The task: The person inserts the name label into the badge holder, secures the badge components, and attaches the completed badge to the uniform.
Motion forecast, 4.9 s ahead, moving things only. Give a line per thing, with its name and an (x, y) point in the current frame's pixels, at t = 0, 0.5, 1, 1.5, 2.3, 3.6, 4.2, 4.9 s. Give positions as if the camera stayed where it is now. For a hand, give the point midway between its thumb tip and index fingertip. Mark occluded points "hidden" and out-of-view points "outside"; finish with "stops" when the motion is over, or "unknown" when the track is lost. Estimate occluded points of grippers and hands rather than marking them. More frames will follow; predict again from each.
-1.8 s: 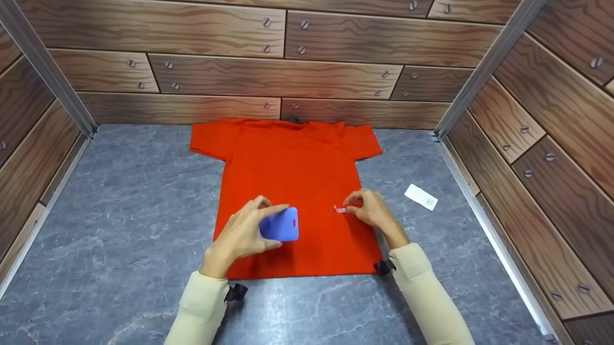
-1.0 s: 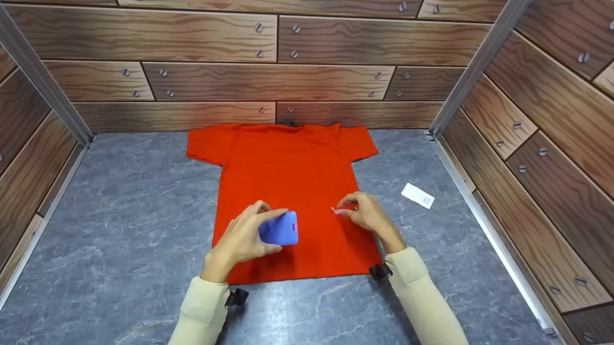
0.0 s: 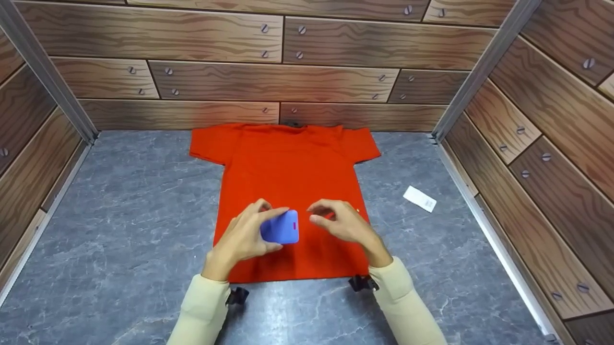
blue badge holder frame: (274, 227) (275, 227) (278, 227) (279, 228) (281, 228) (283, 230) (284, 230) (290, 228)
blue badge back plate: (277, 227) (278, 227) (281, 227) (281, 228) (284, 228) (286, 230) (287, 230) (292, 228)
right hand: (317, 219) (303, 224) (303, 226) (303, 227) (305, 228) (306, 229) (307, 227) (315, 225)

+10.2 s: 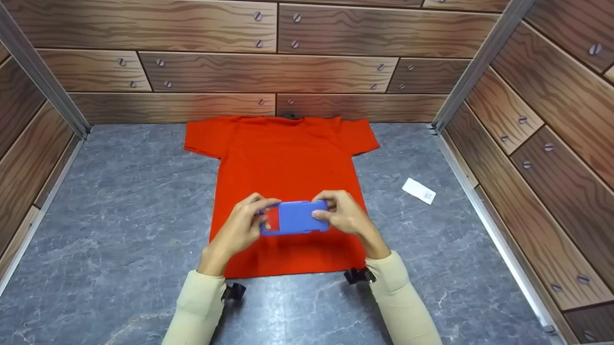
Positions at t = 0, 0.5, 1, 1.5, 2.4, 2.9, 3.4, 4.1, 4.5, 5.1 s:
blue badge holder frame: (285, 218) (282, 217) (277, 216) (271, 214) stops
blue badge back plate: (303, 217) (307, 215) (314, 213) (319, 211) (324, 211) (321, 216) (320, 220) stops
left hand: (284, 213) (282, 213) (277, 212) (271, 210) (264, 207) stops
right hand: (320, 215) (324, 213) (331, 211) (337, 209) (341, 210) (337, 214) (336, 218) (338, 220) stops

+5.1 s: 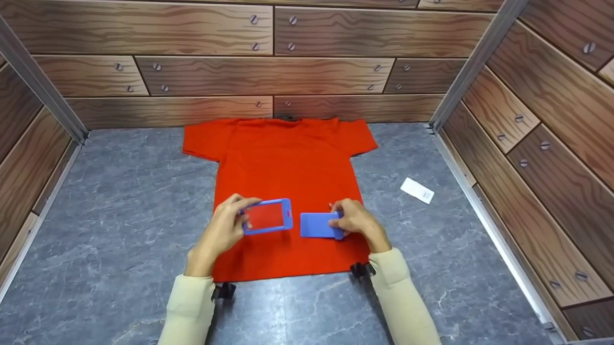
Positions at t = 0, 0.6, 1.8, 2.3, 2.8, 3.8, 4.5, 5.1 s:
right hand: (339, 224) (338, 224) (373, 208) (403, 198) (420, 192) (427, 198) (425, 199) (417, 194)

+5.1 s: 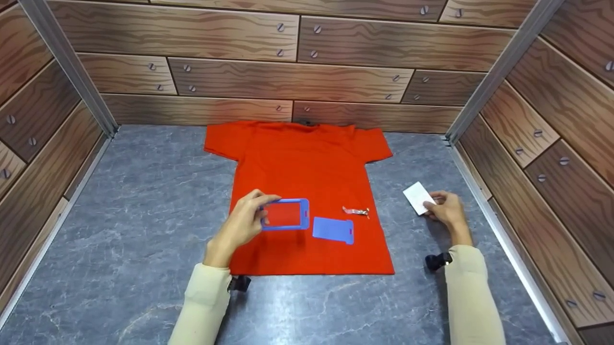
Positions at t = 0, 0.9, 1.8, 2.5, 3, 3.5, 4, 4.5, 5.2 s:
white name label card: (419, 198) (408, 194) (392, 196) (371, 203) (359, 203) (351, 208) (350, 210) (348, 211) (346, 212)
right hand: (431, 204) (422, 197) (405, 197) (384, 203) (373, 203) (365, 206) (363, 208) (361, 208) (359, 210)

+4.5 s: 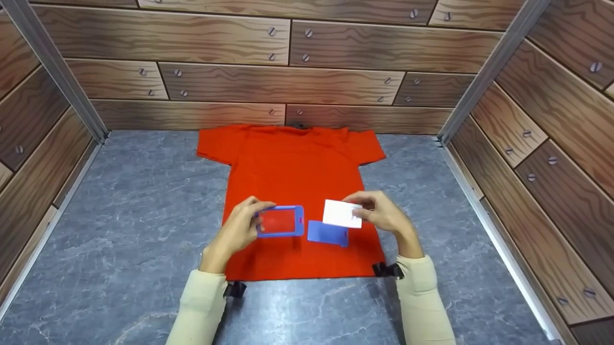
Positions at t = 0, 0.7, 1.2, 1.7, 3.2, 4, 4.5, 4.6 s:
white name label card: (342, 214) (340, 215) (334, 218) (326, 218) (321, 223) stops
right hand: (356, 211) (353, 213) (345, 215) (340, 215) stops

